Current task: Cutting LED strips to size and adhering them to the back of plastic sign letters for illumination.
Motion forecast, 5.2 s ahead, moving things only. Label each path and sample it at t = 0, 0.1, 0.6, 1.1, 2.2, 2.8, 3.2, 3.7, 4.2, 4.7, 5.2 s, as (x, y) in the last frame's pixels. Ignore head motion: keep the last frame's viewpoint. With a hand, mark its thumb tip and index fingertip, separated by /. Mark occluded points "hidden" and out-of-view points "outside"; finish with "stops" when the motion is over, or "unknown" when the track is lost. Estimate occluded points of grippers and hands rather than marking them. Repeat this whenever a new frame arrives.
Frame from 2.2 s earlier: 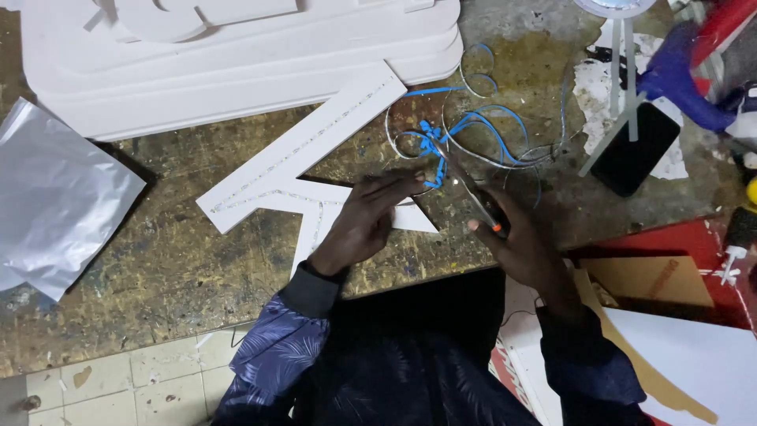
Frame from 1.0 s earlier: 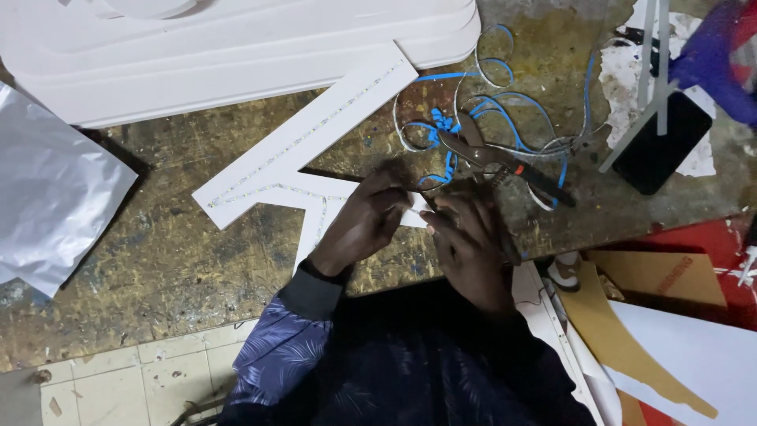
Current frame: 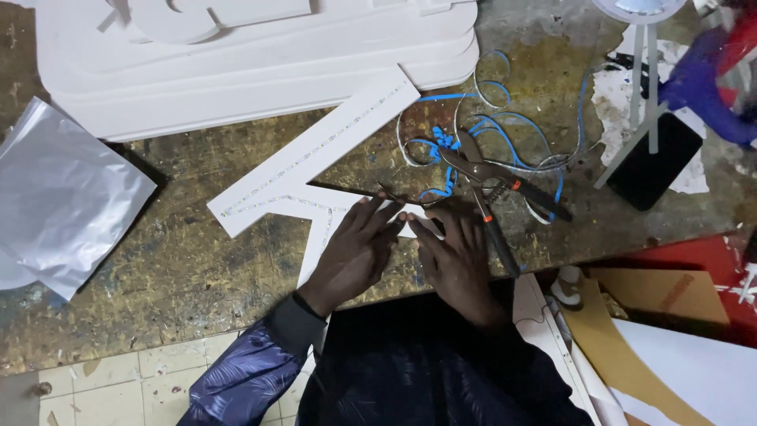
white plastic letter K: (305, 199) (305, 199) (305, 199) (298, 201) (399, 90) (413, 91) (471, 60) (559, 69) (736, 10) outside outside
plastic reel of blue-backed LED strip: (640, 6) (640, 6) (640, 6) (640, 6) (640, 6) (640, 6) (640, 6) (640, 6) (640, 6) outside outside
left hand: (397, 244)/(409, 217) (388, 238)/(399, 208) (387, 236)/(393, 200) (374, 245)/(380, 207) (391, 184)/(395, 152) (419, 181)/(415, 145) (438, 178)/(444, 143) (502, 178)/(513, 159) (584, 96)/(582, 86) (599, 11)/(596, 18) (599, 3)/(594, 9)
right hand: (423, 240)/(406, 220) (421, 240)/(407, 220) (419, 244)/(401, 220) (420, 238)/(419, 206) (507, 192)/(478, 164) (421, 219)/(423, 176) (454, 188)/(451, 159) (532, 183)/(513, 163) (609, 119)/(625, 114) (632, 71)/(682, 77) (626, 79)/(677, 78)

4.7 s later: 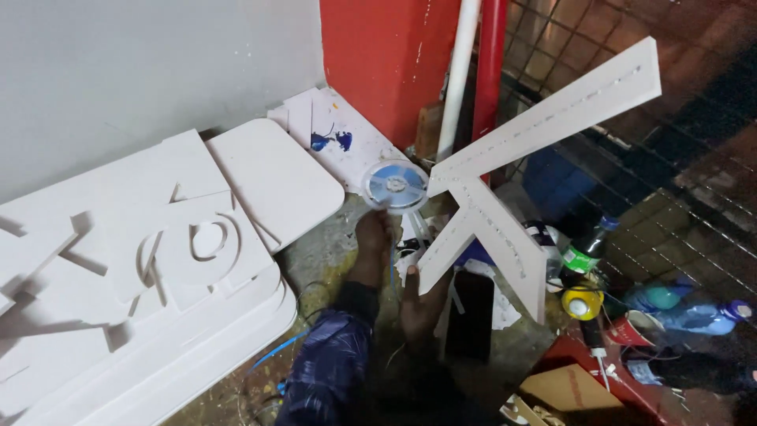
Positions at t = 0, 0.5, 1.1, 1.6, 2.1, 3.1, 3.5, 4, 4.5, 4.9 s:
white plastic letter K: (479, 189) (463, 197) (420, 200) (426, 202) (398, 171) (398, 164) (395, 172) stops
plastic reel of blue-backed LED strip: (396, 186) (397, 188) (238, 334) (297, 308) (303, 303) (296, 307) (296, 305) (292, 313) outside outside
loose LED strip with blue backing: (282, 361) (282, 361) (282, 361) (282, 361) (282, 361) (282, 361) (282, 361) (282, 361) (294, 407) (292, 406)
left hand: (384, 207)/(384, 213) (381, 201)/(380, 207) (196, 384)/(190, 391) (258, 341)/(250, 330) (273, 340)/(257, 324) (267, 345)/(251, 327) (270, 341)/(252, 325) (268, 346)/(248, 329) outside/(167, 419) outside
right hand: (411, 266)/(448, 252) (412, 271)/(445, 255) (412, 302)/(426, 272) (409, 293)/(432, 270) (382, 246)/(399, 226) (393, 226)/(408, 209) (380, 260)/(383, 246) (362, 308)/(362, 293) outside/(272, 384) outside

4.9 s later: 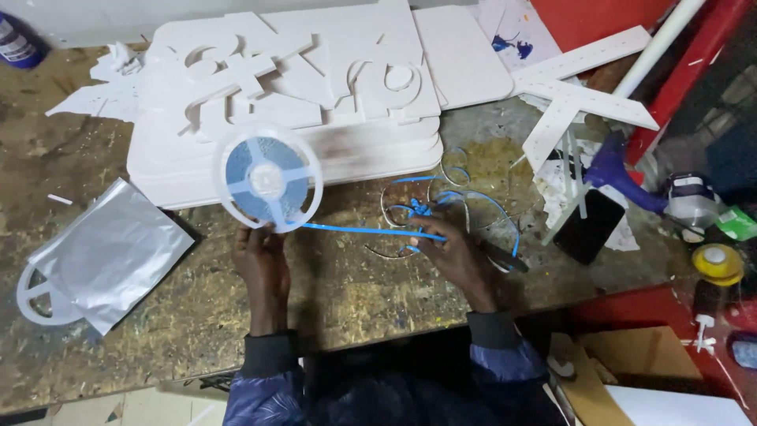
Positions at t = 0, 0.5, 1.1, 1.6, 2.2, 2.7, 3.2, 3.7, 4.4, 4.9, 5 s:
plastic reel of blue-backed LED strip: (267, 180) (312, 205) (513, 192) (481, 187) (510, 214) stops
white plastic letter t: (231, 80) (231, 80) (231, 80) (231, 80) (231, 80) (231, 80) (234, 79) (313, 190) (328, 243) (331, 260) (336, 265)
loose LED strip with blue backing: (420, 225) (413, 216) (425, 220) (435, 236) (418, 213) (396, 209) (380, 204) (424, 207) (425, 207) (418, 260) (428, 251)
left hand: (271, 225)/(260, 220) (309, 232)/(295, 225) (486, 201)/(486, 187) (458, 197)/(456, 187) (396, 194)/(402, 184) (238, 158)/(237, 156) (185, 107)/(165, 109) (304, 242)/(265, 232) (345, 253)/(320, 229) (326, 238)/(303, 218) (322, 244)/(297, 226)
right hand: (413, 240)/(410, 221) (393, 262)/(382, 254) (411, 265)/(414, 259) (413, 256)/(414, 254) (414, 239)/(414, 239) (327, 190)/(333, 186) (297, 179)/(304, 162) (368, 199)/(380, 186) (425, 216)/(431, 198) (363, 274)/(365, 261) (371, 252)/(374, 240)

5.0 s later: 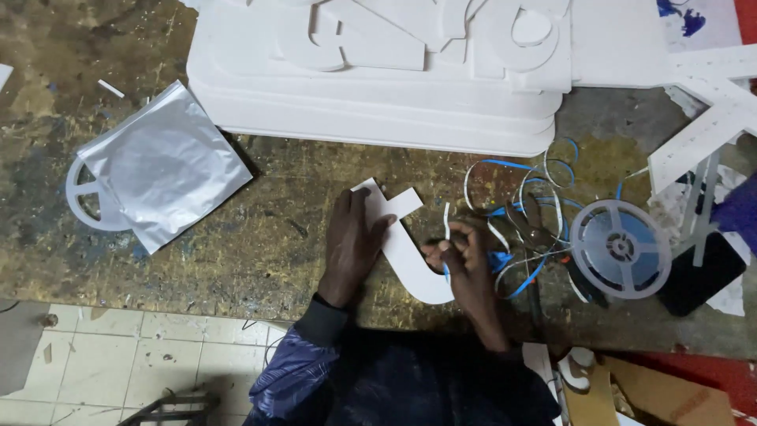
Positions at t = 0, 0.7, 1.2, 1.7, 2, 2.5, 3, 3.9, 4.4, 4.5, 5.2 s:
white plastic letter t: (399, 243) (403, 249) (402, 243) (402, 244) (402, 244) (402, 244) (402, 244) (402, 244) (402, 244) (406, 243) (389, 214)
loose LED strip with blue backing: (503, 254) (481, 247) (477, 245) (481, 243) (481, 245) (481, 245) (483, 248) (485, 257) (487, 254) (486, 255) (475, 240)
left hand: (395, 221)/(370, 193) (372, 210)/(367, 201) (370, 205)/(365, 198) (370, 217)/(375, 208) (368, 224)/(375, 203) (369, 228)/(379, 200) (376, 227)/(382, 197) (380, 217)/(382, 199) (397, 243)/(395, 213) (404, 255)/(402, 224) (371, 222)/(387, 187)
right hand: (444, 243)/(448, 227) (389, 213)/(389, 211) (386, 213)/(386, 194) (383, 215)/(383, 197) (385, 215)/(385, 198) (386, 213)/(386, 197) (390, 219)/(386, 201) (412, 254)/(401, 235) (409, 256)/(395, 234) (411, 260)/(397, 239) (390, 224)/(383, 205)

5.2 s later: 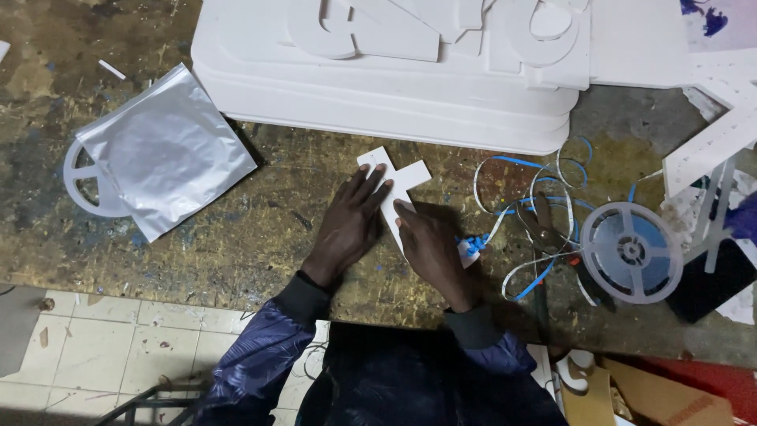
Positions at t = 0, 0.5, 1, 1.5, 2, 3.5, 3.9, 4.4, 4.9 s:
loose LED strip with blue backing: (483, 240) (484, 247) (487, 247) (517, 257) (512, 246) (513, 244) (512, 243) (519, 246) (522, 245)
left hand: (376, 218)/(393, 182) (378, 219)/(392, 183) (401, 261)/(414, 226) (395, 247)/(401, 210) (387, 249)/(399, 216) (418, 264)/(425, 231) (417, 263)/(423, 239) (413, 265)/(423, 243) (411, 267)/(425, 247)
right hand: (396, 220)/(389, 200) (422, 264)/(410, 241) (424, 261)/(412, 242) (608, 255)/(586, 262) (417, 265)/(419, 247) (431, 251)/(431, 240) (434, 252)/(433, 241) (446, 244)/(440, 244) (441, 244)/(439, 240)

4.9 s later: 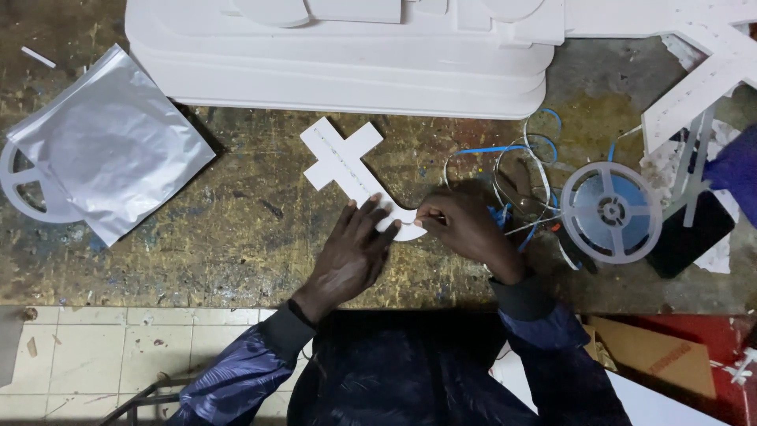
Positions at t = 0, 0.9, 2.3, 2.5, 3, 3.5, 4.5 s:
metal snips with black and orange handles: (529, 211) (529, 211) (529, 211) (529, 211) (525, 194) (614, 202) (469, 172)
loose LED strip with blue backing: (502, 215) (502, 213) (497, 205) (493, 218) (488, 220) (525, 198) (525, 198)
left hand: (390, 248)/(403, 226) (401, 250)/(408, 232) (420, 227)/(420, 221) (435, 226)/(422, 212) (439, 214)/(436, 202) (583, 248)/(586, 156) (487, 204)/(473, 149)
right hand: (420, 221)/(417, 218) (411, 221)/(426, 216) (455, 216)/(460, 184) (531, 220)/(544, 198) (501, 206)/(531, 176) (576, 217)/(641, 172) (468, 198)/(485, 156)

